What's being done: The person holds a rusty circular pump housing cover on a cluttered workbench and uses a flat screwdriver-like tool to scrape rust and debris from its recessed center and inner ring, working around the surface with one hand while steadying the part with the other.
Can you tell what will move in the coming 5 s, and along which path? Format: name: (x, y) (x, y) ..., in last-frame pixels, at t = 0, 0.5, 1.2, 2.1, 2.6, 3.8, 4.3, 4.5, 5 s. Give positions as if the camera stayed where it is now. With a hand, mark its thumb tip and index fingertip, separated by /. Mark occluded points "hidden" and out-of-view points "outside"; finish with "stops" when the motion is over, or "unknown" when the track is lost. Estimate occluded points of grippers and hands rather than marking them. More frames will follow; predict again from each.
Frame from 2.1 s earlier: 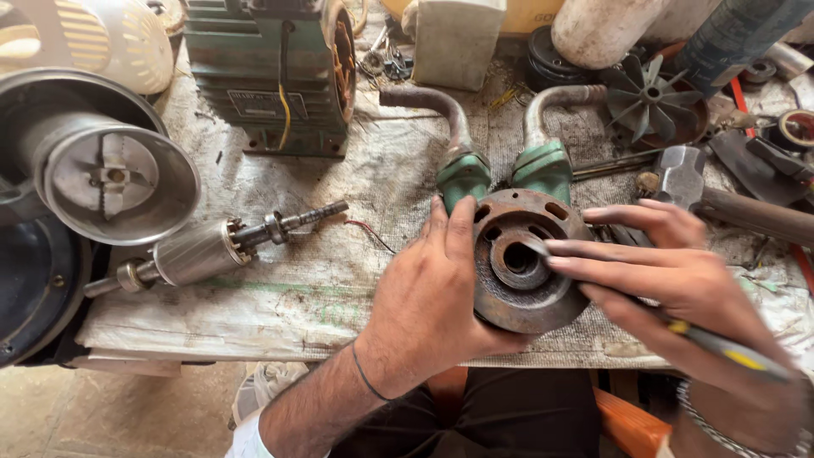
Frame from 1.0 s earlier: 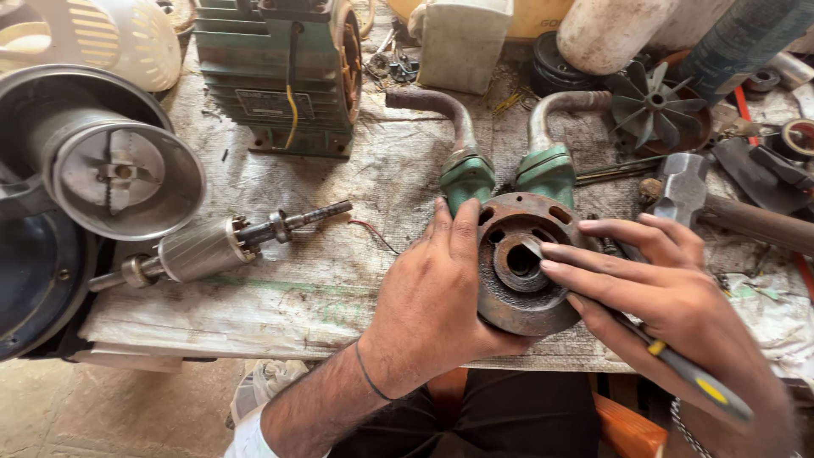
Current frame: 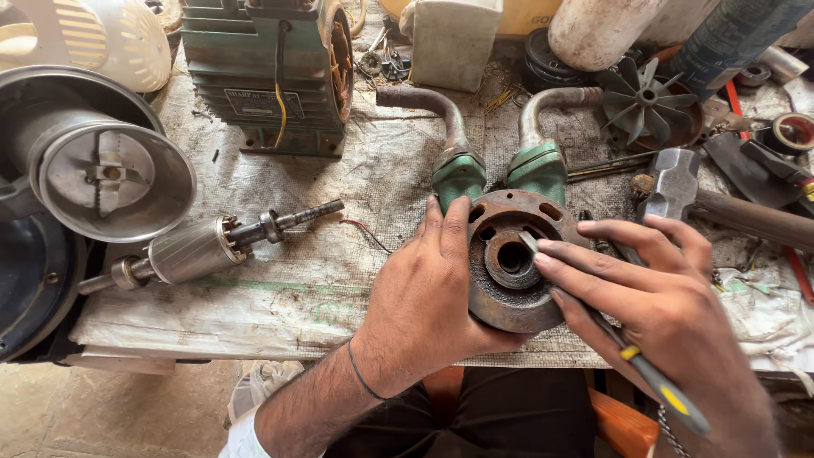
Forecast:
flat file with black and yellow handle: (609, 331) (593, 330) (608, 339) (686, 315) (613, 328) (601, 356) (614, 348) (615, 351) (609, 348)
right hand: (562, 309)/(547, 271) (545, 306)/(528, 267) (556, 306)/(545, 265) (661, 324)/(676, 297) (582, 359)/(573, 303) (561, 371)/(553, 287) (576, 321)/(566, 275) (574, 317)/(570, 268) (567, 320)/(574, 288)

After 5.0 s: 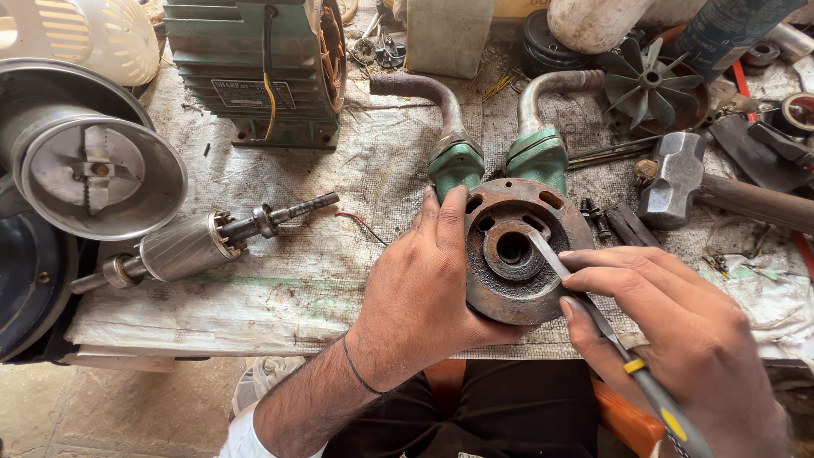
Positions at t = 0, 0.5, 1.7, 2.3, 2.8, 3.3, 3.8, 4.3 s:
flat file with black and yellow handle: (612, 338) (615, 348) (628, 338) (625, 330) (621, 338) (629, 351) (627, 341) (608, 324)
right hand: (569, 310)/(575, 278) (596, 340)/(568, 284) (605, 336)/(575, 273) (607, 327)/(579, 275) (608, 332)/(581, 281) (598, 333)/(568, 282) (599, 332)/(572, 285) (578, 317)/(547, 260)

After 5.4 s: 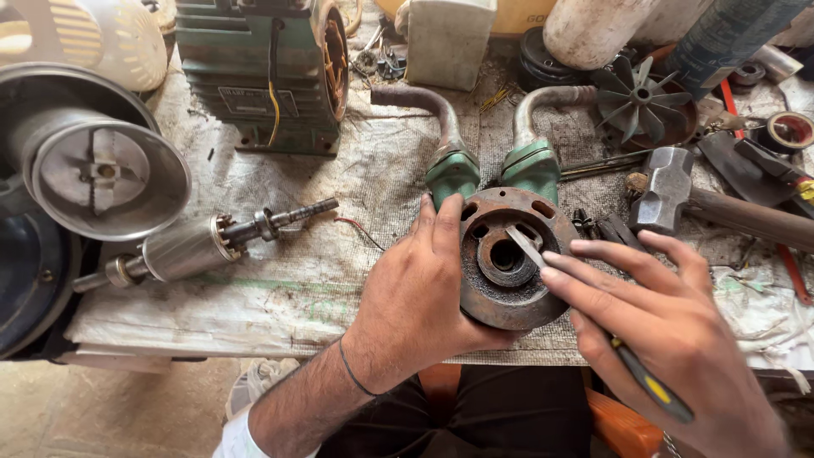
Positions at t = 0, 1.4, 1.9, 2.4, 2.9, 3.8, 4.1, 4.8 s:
flat file with black and yellow handle: (602, 329) (592, 391) (597, 382) (580, 375) (600, 379) (599, 377) (570, 363) (574, 367)
right hand: (576, 322)/(546, 267) (579, 380)/(546, 333) (574, 372)/(544, 332) (566, 361)/(537, 319) (574, 363)/(542, 318) (572, 365)/(538, 321) (559, 349)/(527, 301) (569, 361)/(540, 319)

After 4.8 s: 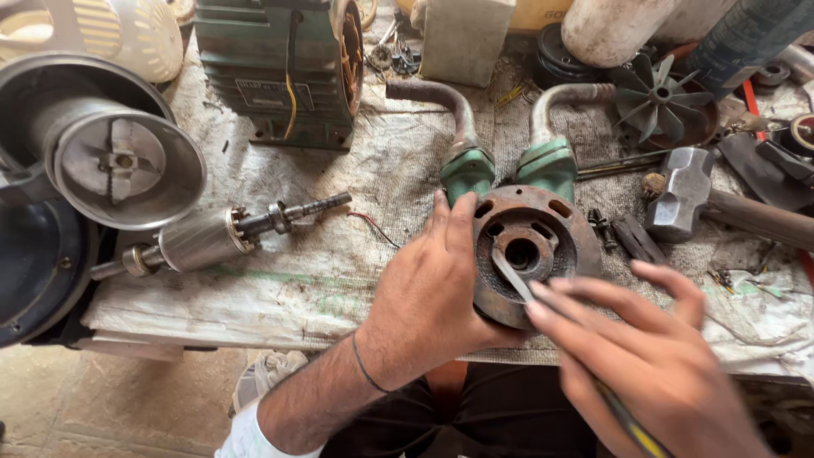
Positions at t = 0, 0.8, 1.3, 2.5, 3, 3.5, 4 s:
flat file with black and yellow handle: (584, 368) (598, 367) (571, 357) (622, 386) (608, 377) (598, 382) (611, 383)
right hand: (578, 362)/(550, 318) (577, 362)/(550, 317) (548, 337)/(523, 290) (596, 372)/(560, 326) (579, 364)/(550, 320) (583, 365)/(557, 320) (566, 362)/(535, 311)

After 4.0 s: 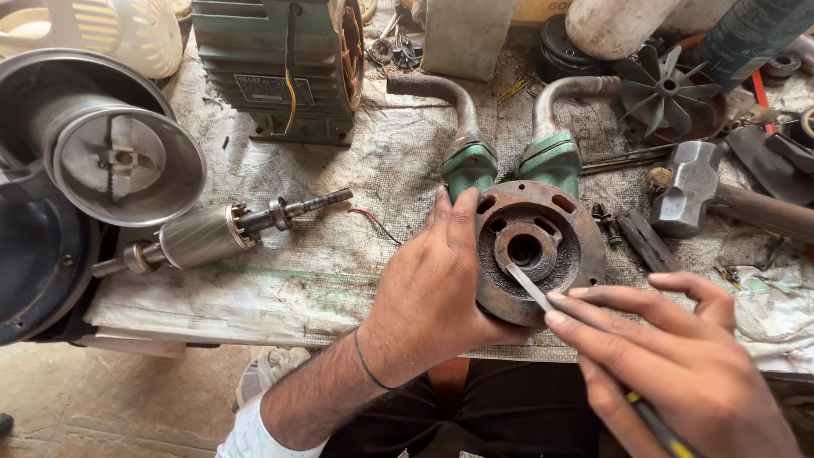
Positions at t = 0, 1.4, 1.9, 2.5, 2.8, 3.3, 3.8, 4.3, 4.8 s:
rusty pump housing with green pipe fittings: (525, 224) (528, 223) (526, 223) (499, 208) (496, 206) (504, 213) stops
flat file with black and yellow handle: (614, 380) (653, 379) (728, 346) (701, 355) (633, 361) (610, 357) (604, 362) (588, 354) (599, 363)
left hand: (526, 338)/(461, 186) (538, 341)/(468, 187) (568, 351)/(474, 180) (513, 311)/(423, 155) (506, 306)/(432, 148) (499, 316)/(429, 211) (506, 314)/(430, 218) (501, 314)/(428, 225) (497, 317)/(429, 224)
right hand: (569, 359)/(538, 307) (616, 357)/(580, 319) (689, 321)/(654, 275) (671, 337)/(635, 294) (603, 340)/(573, 302) (581, 335)/(550, 297) (575, 346)/(536, 304) (559, 347)/(526, 301) (568, 348)/(532, 305)

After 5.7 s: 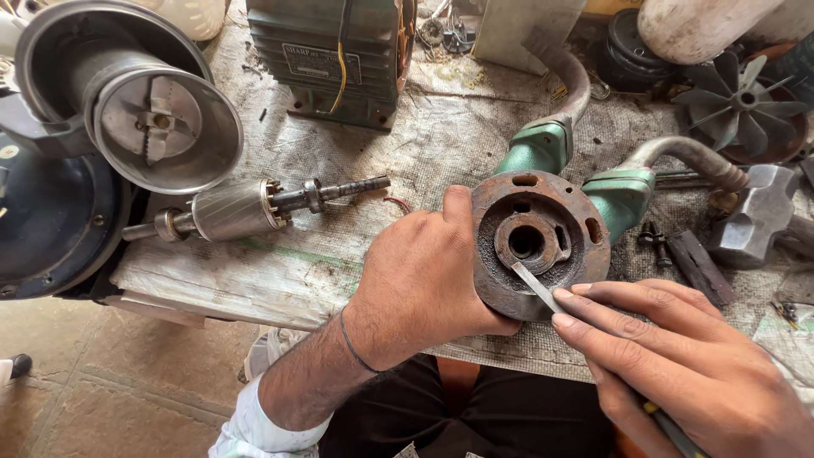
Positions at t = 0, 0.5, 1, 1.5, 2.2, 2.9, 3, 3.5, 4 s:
flat file with black and yellow handle: (626, 387) (637, 382) (611, 376) (613, 378) (635, 383) (638, 381) (612, 373) (616, 366) (618, 368)

